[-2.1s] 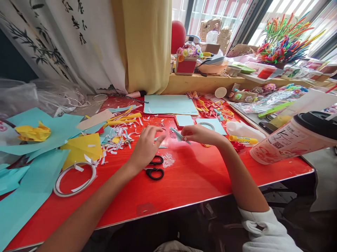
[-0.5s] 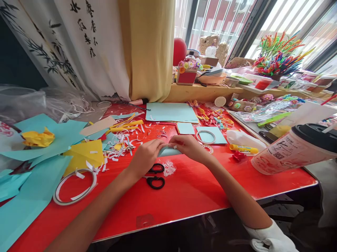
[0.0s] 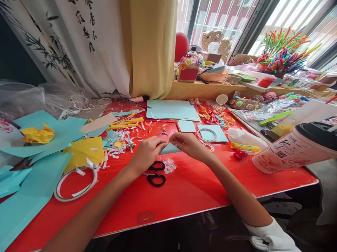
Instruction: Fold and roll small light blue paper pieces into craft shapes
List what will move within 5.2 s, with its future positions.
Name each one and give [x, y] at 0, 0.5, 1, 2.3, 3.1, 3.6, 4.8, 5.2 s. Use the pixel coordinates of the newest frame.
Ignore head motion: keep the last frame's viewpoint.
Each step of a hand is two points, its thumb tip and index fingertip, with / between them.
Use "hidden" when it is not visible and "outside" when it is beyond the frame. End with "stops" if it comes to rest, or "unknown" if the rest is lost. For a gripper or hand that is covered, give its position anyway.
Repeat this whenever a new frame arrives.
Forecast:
light blue paper rolled into a thin stick: [170, 148] [168, 149] [169, 148] [167, 147] [167, 147] [167, 145] [168, 146] [171, 138]
left hand: [166, 144]/[168, 145] [164, 146]/[165, 150] [164, 146]/[166, 147] [164, 145]/[162, 153] [166, 145]/[163, 150] [165, 143]/[165, 145] [170, 145]/[169, 149] [168, 140]/[170, 138]
right hand: [173, 143]/[170, 144] [171, 145]/[168, 146] [174, 144]/[169, 146] [175, 145]/[170, 145] [172, 144]/[168, 145] [172, 144]/[167, 145] [167, 147]/[168, 154] [172, 138]/[166, 139]

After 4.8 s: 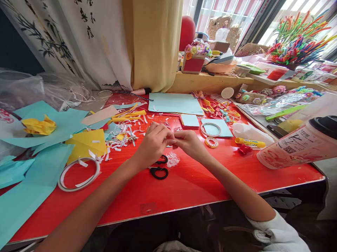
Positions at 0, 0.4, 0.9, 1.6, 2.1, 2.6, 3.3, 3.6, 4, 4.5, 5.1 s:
light blue paper rolled into a thin stick: [172, 139] [175, 131] [172, 127] [167, 123] [167, 123] [166, 125] [165, 125] stops
left hand: [174, 138]/[172, 142] [172, 132]/[174, 130] [171, 137]/[170, 141] [167, 128]/[171, 128] [167, 129]/[169, 127] [169, 131]/[169, 128] [168, 131]/[168, 129] [168, 132]/[168, 129] [167, 131]/[167, 129] [167, 131]/[167, 129] [169, 131]/[170, 130]
right hand: [170, 139]/[171, 147] [176, 131]/[170, 132] [172, 135]/[169, 143] [177, 127]/[172, 129] [178, 127]/[171, 128] [176, 128]/[170, 129] [175, 129]/[169, 129] [174, 129]/[169, 133] stops

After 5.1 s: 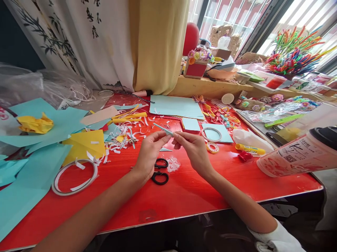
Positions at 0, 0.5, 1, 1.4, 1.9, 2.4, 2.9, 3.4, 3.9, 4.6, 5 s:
light blue paper rolled into a thin stick: [166, 130] [167, 130] [168, 129] [166, 130] [167, 131] [167, 130] [169, 129] stops
left hand: [172, 136]/[173, 134] [171, 135]/[175, 132] [168, 136]/[170, 135] [169, 139]/[170, 135] [168, 139]/[170, 137] [167, 134]/[168, 134] [168, 139]/[173, 132] [165, 130]/[167, 130] [168, 133]/[168, 132] [169, 136]/[170, 136] [169, 135]/[170, 131]
right hand: [177, 134]/[171, 138] [178, 133]/[173, 138] [178, 132]/[173, 137] [177, 134]/[172, 139] [176, 135]/[172, 140] [178, 132]/[173, 139] [179, 132]/[174, 139] [183, 129]/[179, 137] [181, 130]/[177, 138] stops

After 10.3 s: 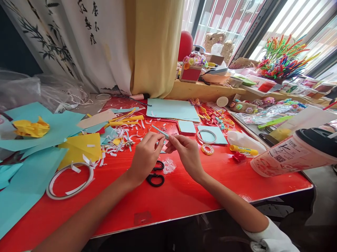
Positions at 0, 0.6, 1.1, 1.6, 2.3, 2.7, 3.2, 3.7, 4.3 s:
light blue paper rolled into a thin stick: [163, 132] [167, 130] [166, 131] [164, 140] [165, 141] [165, 142] [167, 143] [167, 149] [167, 152]
left hand: [164, 140]/[166, 140] [158, 138]/[152, 145] [141, 133]/[150, 122] [159, 141]/[160, 139] [165, 139]/[163, 145] [166, 139]/[162, 148] [168, 147]/[166, 149] [170, 151]/[162, 152] [163, 136]/[160, 143]
right hand: [172, 137]/[166, 141] [178, 132]/[172, 140] [176, 133]/[173, 142] [170, 137]/[171, 148] [172, 139]/[167, 131] [171, 141]/[165, 135] [168, 142]/[168, 129] [167, 140]/[167, 147] [163, 147]/[160, 149]

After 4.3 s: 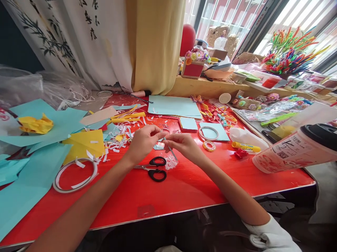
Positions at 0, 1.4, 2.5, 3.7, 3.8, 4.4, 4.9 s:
light blue paper rolled into a thin stick: [170, 148] [177, 131] [178, 138] [171, 141] [172, 141] [171, 134] [171, 136]
small folded light blue paper triangle: [158, 148] [160, 142] [161, 126] [166, 131] [165, 132] [162, 129] [164, 131]
left hand: [166, 132]/[162, 138] [161, 143]/[164, 142] [162, 128]/[166, 123] [152, 124]/[157, 124] [158, 126]/[160, 127] [157, 125]/[159, 126] [159, 127]/[161, 129]
right hand: [166, 142]/[163, 145] [178, 131]/[174, 136] [173, 132]/[171, 133] [168, 140]/[166, 142] [168, 141]/[166, 143] [172, 133]/[170, 126] [170, 135]/[170, 127]

